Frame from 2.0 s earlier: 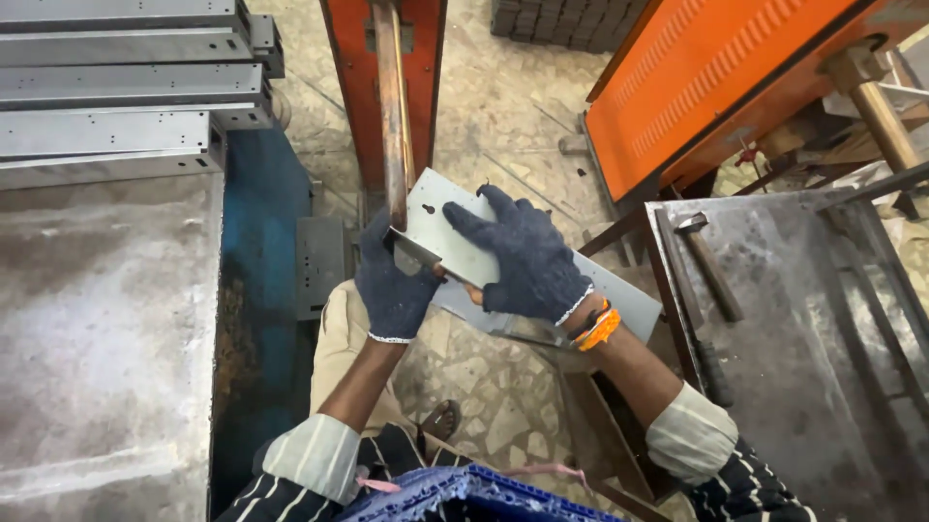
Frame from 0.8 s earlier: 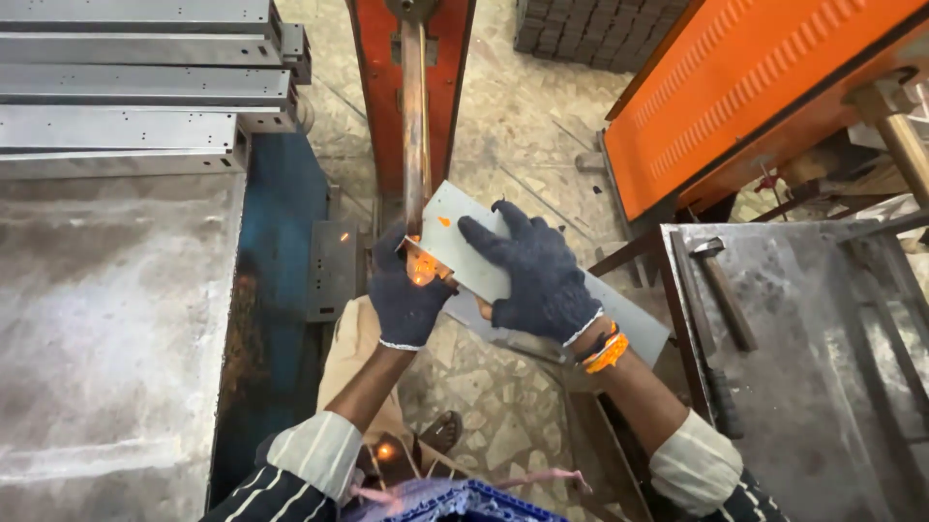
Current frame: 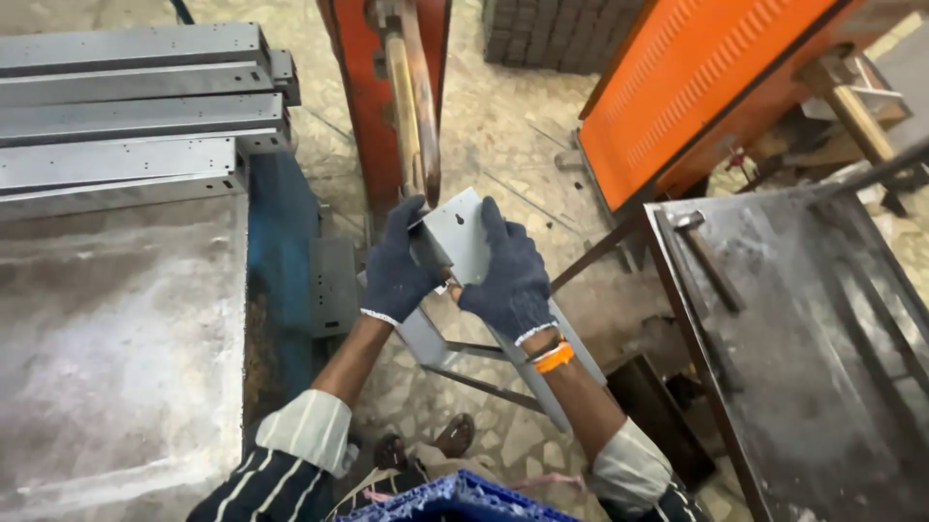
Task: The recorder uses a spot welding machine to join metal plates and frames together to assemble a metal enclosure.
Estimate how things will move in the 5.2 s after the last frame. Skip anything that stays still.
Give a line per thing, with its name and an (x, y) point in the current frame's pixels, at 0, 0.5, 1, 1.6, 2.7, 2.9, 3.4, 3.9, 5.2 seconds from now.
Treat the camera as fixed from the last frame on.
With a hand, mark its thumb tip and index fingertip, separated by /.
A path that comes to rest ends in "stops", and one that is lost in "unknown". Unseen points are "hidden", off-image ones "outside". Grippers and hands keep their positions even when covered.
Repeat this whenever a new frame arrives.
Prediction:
grey sheet-metal enclosure frame: (501, 312) (532, 365) (594, 348) (525, 326) (519, 314) (521, 321) (505, 336) (450, 382) (378, 304)
small flat metal strip: hidden hidden hidden (497, 248) (370, 251) (325, 231) (375, 250) (440, 277) (336, 198)
left hand: (455, 265)/(413, 196) (442, 299)/(438, 274) (442, 308)/(434, 307) (481, 271)/(476, 285) (358, 286)/(357, 280) (295, 246)/(312, 252) (362, 265)/(359, 277) (432, 291)/(436, 306) (325, 210)/(330, 239)
right hand: (451, 288)/(495, 202) (481, 350)/(521, 252) (586, 370)/(629, 255) (697, 320)/(724, 230) (566, 341)/(582, 321) (572, 347)/(587, 323) (577, 356)/(588, 337) (543, 374)/(533, 323) (422, 268)/(448, 192)

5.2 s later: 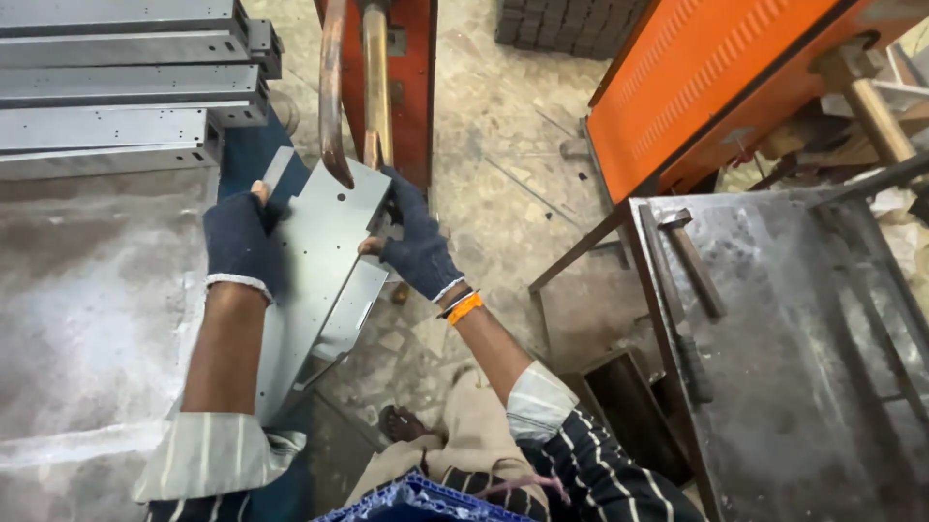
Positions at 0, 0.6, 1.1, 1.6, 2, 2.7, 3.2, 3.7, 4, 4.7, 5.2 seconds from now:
small flat metal strip: (276, 171) (278, 167) (314, 201) (316, 245) (426, 198) (406, 180) hidden hidden hidden hidden hidden
left hand: (262, 183)/(271, 214) (260, 178)/(274, 203) (282, 212)/(292, 214) (299, 254)/(309, 240) (330, 216)/(313, 185) (328, 211)/(307, 183) (327, 208)/(312, 177) (331, 207)/(317, 176) (334, 208)/(314, 174) (325, 209)/(311, 178) (325, 210)/(310, 182)
right hand: (354, 247)/(387, 170) (354, 239)/(388, 165) (393, 201)/(410, 198) (314, 259)/(325, 236) (431, 205)/(431, 197) (397, 172)/(386, 169) (388, 161)/(372, 159) (377, 226)/(382, 157) (363, 230)/(393, 167) (359, 230)/(379, 170) (387, 194)/(373, 169)

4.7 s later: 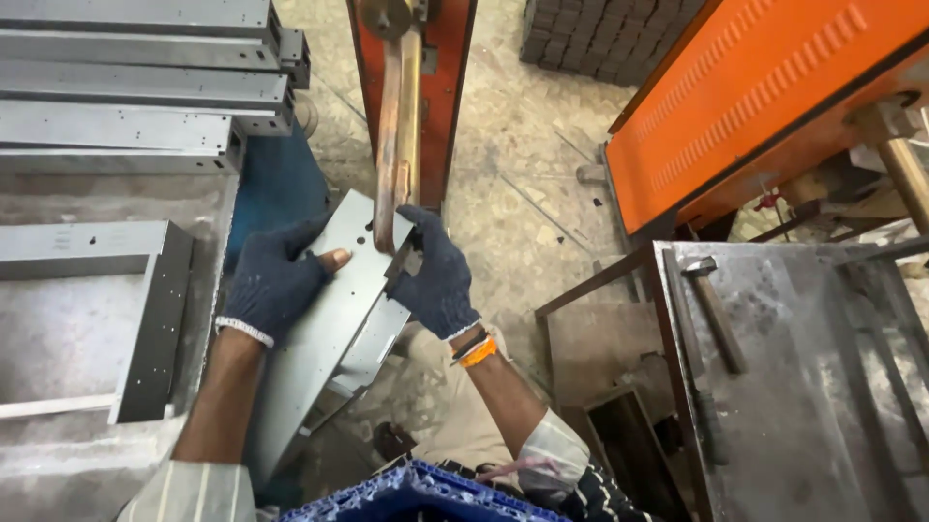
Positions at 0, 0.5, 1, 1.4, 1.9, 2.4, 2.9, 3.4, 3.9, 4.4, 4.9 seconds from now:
right hand: (378, 271)/(407, 212) (412, 237)/(400, 210) (410, 227)/(403, 211) (414, 231)/(405, 215) (368, 274)/(408, 217) (368, 273)/(407, 217) (369, 269)/(410, 212) (373, 274)/(407, 214) (386, 273)/(410, 216) (367, 271)/(409, 218) (370, 273)/(408, 220)

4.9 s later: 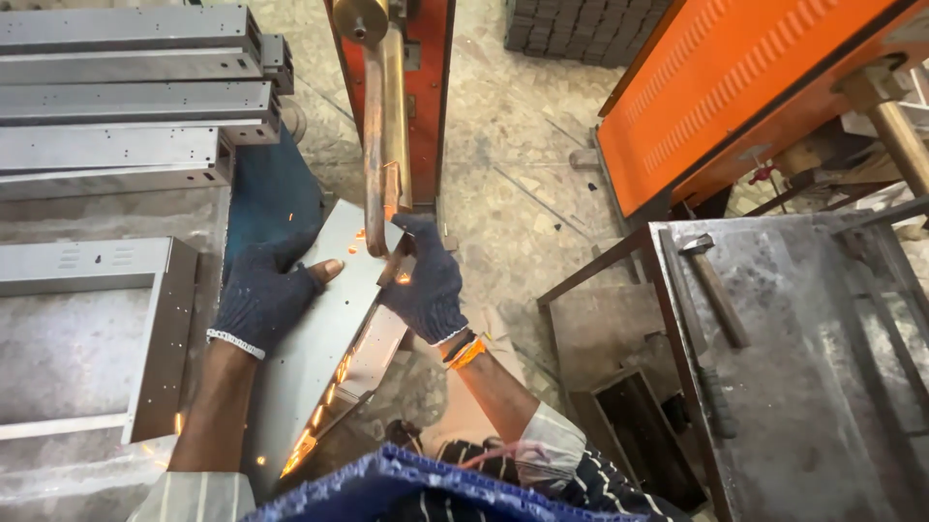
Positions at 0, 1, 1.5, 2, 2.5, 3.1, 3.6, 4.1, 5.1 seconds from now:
grey sheet-metal enclosure frame: (316, 331) (284, 319) (283, 327) (299, 338) (326, 380) (376, 450) (431, 424) (600, 410) outside
small flat metal strip: hidden hidden hidden hidden (439, 274) (498, 331) (545, 350) (537, 242) hidden
left hand: (337, 264)/(325, 231) (328, 244)/(314, 221) (330, 245)/(316, 231) (336, 258)/(322, 248) (354, 282)/(349, 275) (469, 367)/(447, 311) (549, 375)/(537, 376) (552, 265)/(537, 258) (745, 269)/(723, 285)
right hand: (364, 277)/(398, 221) (389, 299)/(396, 225) (408, 325)/(400, 242) (409, 313)/(408, 238) (445, 279)/(435, 263) (525, 329)/(518, 319) (588, 477)/(566, 429) (621, 435)/(664, 429) outside

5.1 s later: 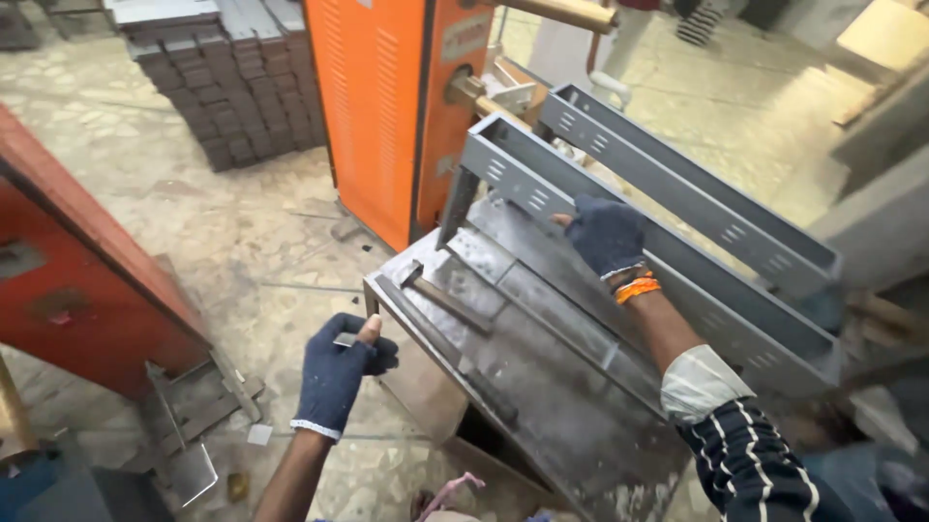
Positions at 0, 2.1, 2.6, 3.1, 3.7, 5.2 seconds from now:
grey sheet-metal enclosure frame: (624, 276) (237, 422) (237, 422) (237, 422) (237, 422) hidden
small flat metal strip: hidden (155, 489) outside outside outside outside
left hand: (372, 318)/(375, 337) (182, 451)/(219, 450) (107, 493)/(150, 491) outside outside outside
right hand: (548, 219)/(581, 219) (245, 167)/(217, 116) unknown

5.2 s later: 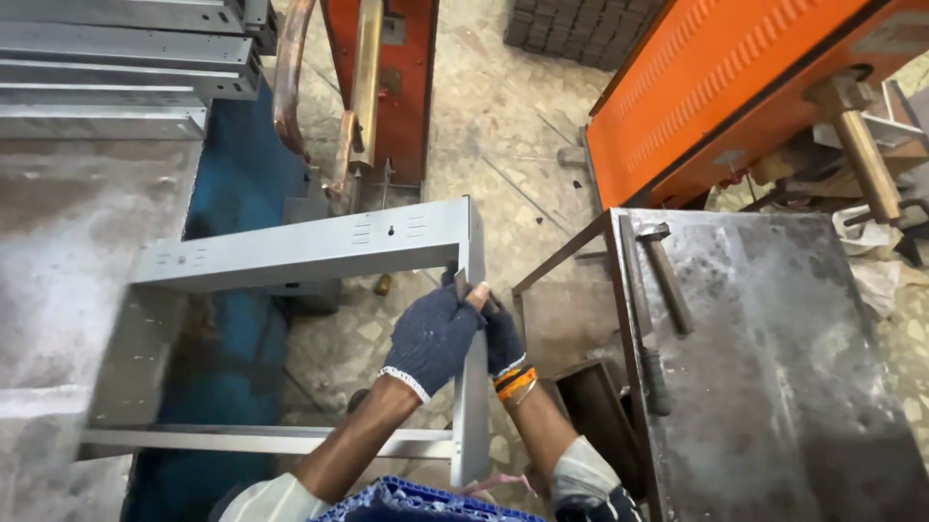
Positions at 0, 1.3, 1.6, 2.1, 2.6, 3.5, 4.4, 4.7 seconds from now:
grey sheet-metal enclosure frame: (298, 334) (379, 303) (368, 277) (368, 266) (351, 256) (335, 257) (339, 267) (362, 268)
small flat metal strip: (462, 286) (332, 299) (359, 288) (290, 214) (290, 190) (304, 183) stops
left hand: (478, 291)/(472, 312) (348, 296)/(375, 334) (373, 289)/(395, 304) (294, 244)/(306, 228) (302, 191)/(302, 171) (335, 195)/(330, 167) (321, 181)/(342, 169) (325, 184)/(340, 167)
right hand: (481, 295)/(458, 288) (389, 234)/(380, 224) (376, 244)/(407, 178) (364, 280)/(383, 183) (364, 280)/(380, 181) (358, 280)/(376, 182) (361, 279)/(375, 180) (366, 280)/(380, 184)

